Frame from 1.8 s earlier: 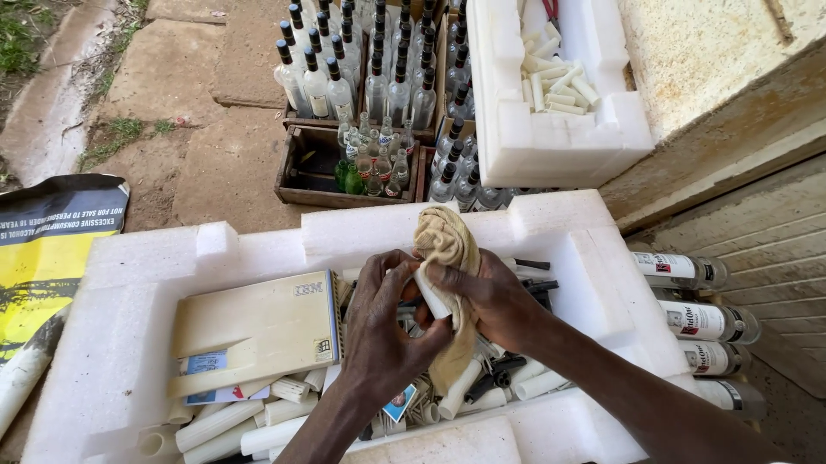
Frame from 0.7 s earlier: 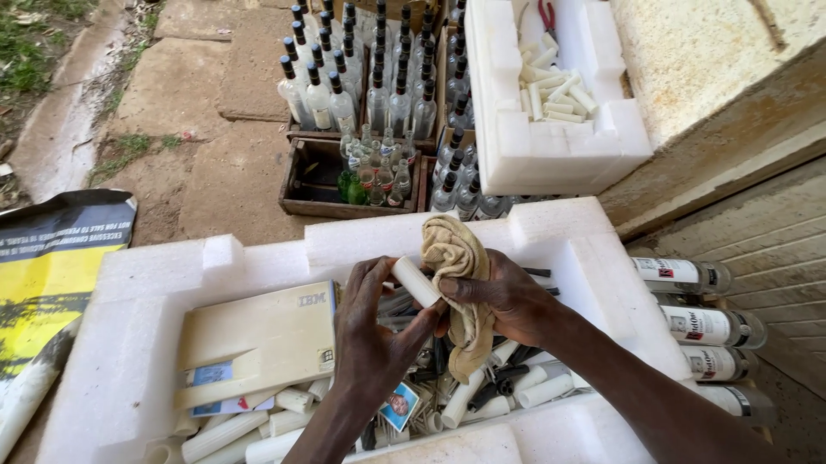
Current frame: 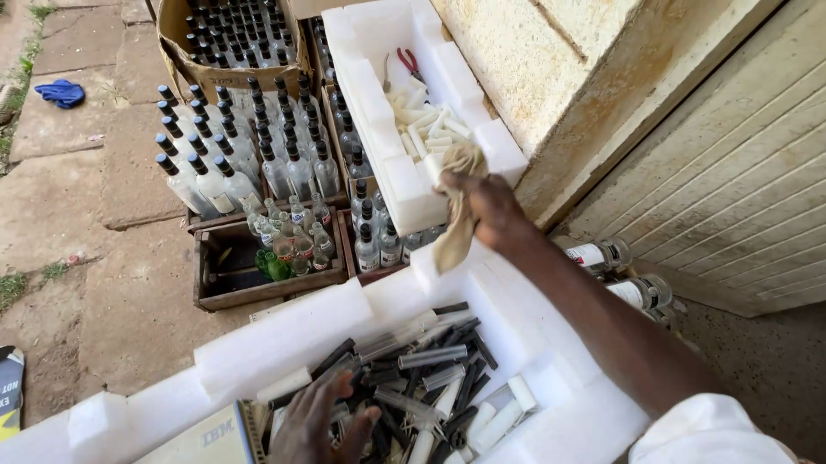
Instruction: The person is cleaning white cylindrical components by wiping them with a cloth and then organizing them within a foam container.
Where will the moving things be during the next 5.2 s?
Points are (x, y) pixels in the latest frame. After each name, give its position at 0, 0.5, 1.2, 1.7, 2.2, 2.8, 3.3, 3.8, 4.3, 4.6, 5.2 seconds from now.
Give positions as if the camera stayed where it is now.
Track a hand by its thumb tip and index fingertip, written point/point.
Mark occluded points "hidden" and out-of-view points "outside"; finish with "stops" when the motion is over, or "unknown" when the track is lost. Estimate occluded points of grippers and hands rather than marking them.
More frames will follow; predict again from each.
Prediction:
beige cloth: (460, 187) (476, 130) (375, 280) (373, 314) (383, 307) (367, 335) (361, 329) (347, 387) (351, 356) (377, 424) (365, 386)
ribbed white tube: (423, 443) (423, 443) (423, 443) (425, 455) (371, 410) (356, 385) (384, 398) (334, 388) (370, 403) (330, 386) (339, 385)
left hand: (372, 411)/(349, 371) (363, 426)/(353, 399) (338, 416)/(354, 388) outside (356, 426)/(363, 393) (359, 414)/(348, 391) outside/(352, 354) (368, 441)/(317, 361) (389, 451)/(336, 364) (351, 439)/(296, 353) (371, 438)/(296, 358)
right hand: (442, 180)/(444, 179) (466, 115)/(468, 110) (362, 320)/(355, 289) (356, 351)/(351, 322) (373, 347)/(368, 319) (347, 371)/(342, 328) (342, 351)/(341, 359) (338, 440)/(319, 405) (334, 359)/(327, 394) (340, 398)/(314, 436) (339, 400)/(322, 408)

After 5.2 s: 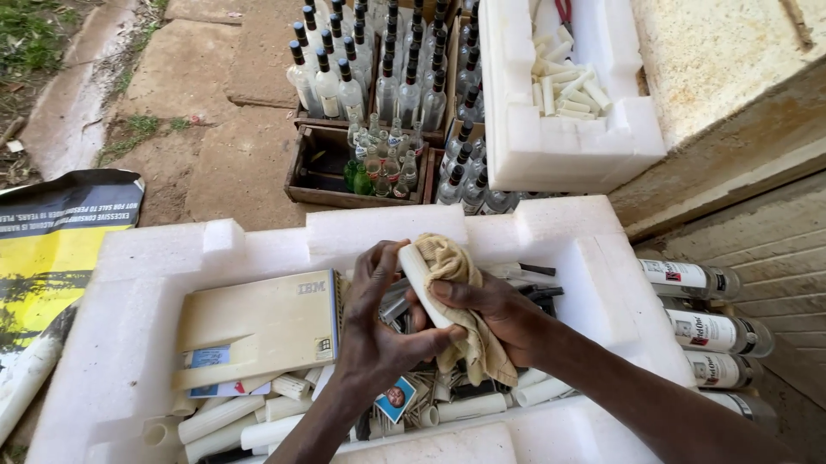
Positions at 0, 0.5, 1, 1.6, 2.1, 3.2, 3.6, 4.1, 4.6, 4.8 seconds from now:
beige cloth: (458, 290) (447, 255) (455, 238) (458, 276) (450, 252) (456, 251) (453, 265) (462, 248) (451, 287) (455, 280)
ribbed white tube: (425, 286) (443, 318) (457, 311) (437, 297) (445, 312) (451, 305) (441, 305) (454, 305) (422, 283) (427, 285)
left hand: (457, 333)/(409, 241) (450, 347)/(415, 254) (478, 353)/(457, 268) (455, 337)/(436, 252) (457, 340)/(424, 249) (470, 352)/(448, 260) (453, 336)/(425, 247) (471, 349)/(454, 255) (448, 328)/(416, 236) (452, 323)/(425, 235)
right hand: (436, 291)/(410, 296) (416, 285)/(403, 264) (440, 247)/(429, 269) (440, 270)/(416, 281) (421, 274)/(408, 264) (446, 251)/(425, 281) (425, 278)/(416, 282) (447, 246)/(429, 263) (429, 278)/(416, 288) (438, 278)/(413, 266)

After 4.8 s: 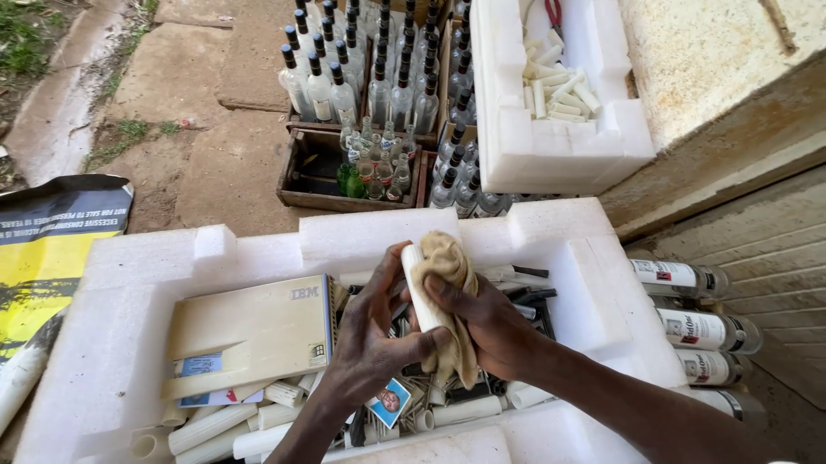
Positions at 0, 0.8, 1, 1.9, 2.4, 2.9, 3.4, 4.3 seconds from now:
beige cloth: (448, 284) (448, 295) (452, 265) (448, 260) (451, 296) (454, 248) (470, 268) (601, 121)
ribbed white tube: (419, 290) (414, 290) (439, 316) (440, 308) (432, 299) (440, 311) (432, 292) (599, 92)
left hand: (444, 329)/(417, 239) (434, 337)/(422, 253) (456, 351)/(437, 261) (462, 346)/(435, 254) (449, 341)/(424, 248) (459, 346)/(439, 257) (454, 335)/(417, 244) (446, 378)/(434, 325)
right hand: (430, 282)/(406, 270) (425, 310)/(410, 316) (426, 281)/(409, 276) (425, 267)/(410, 270) (437, 258)/(403, 277) (428, 269)/(413, 276) (444, 283)/(430, 282) (596, 94)/(600, 100)

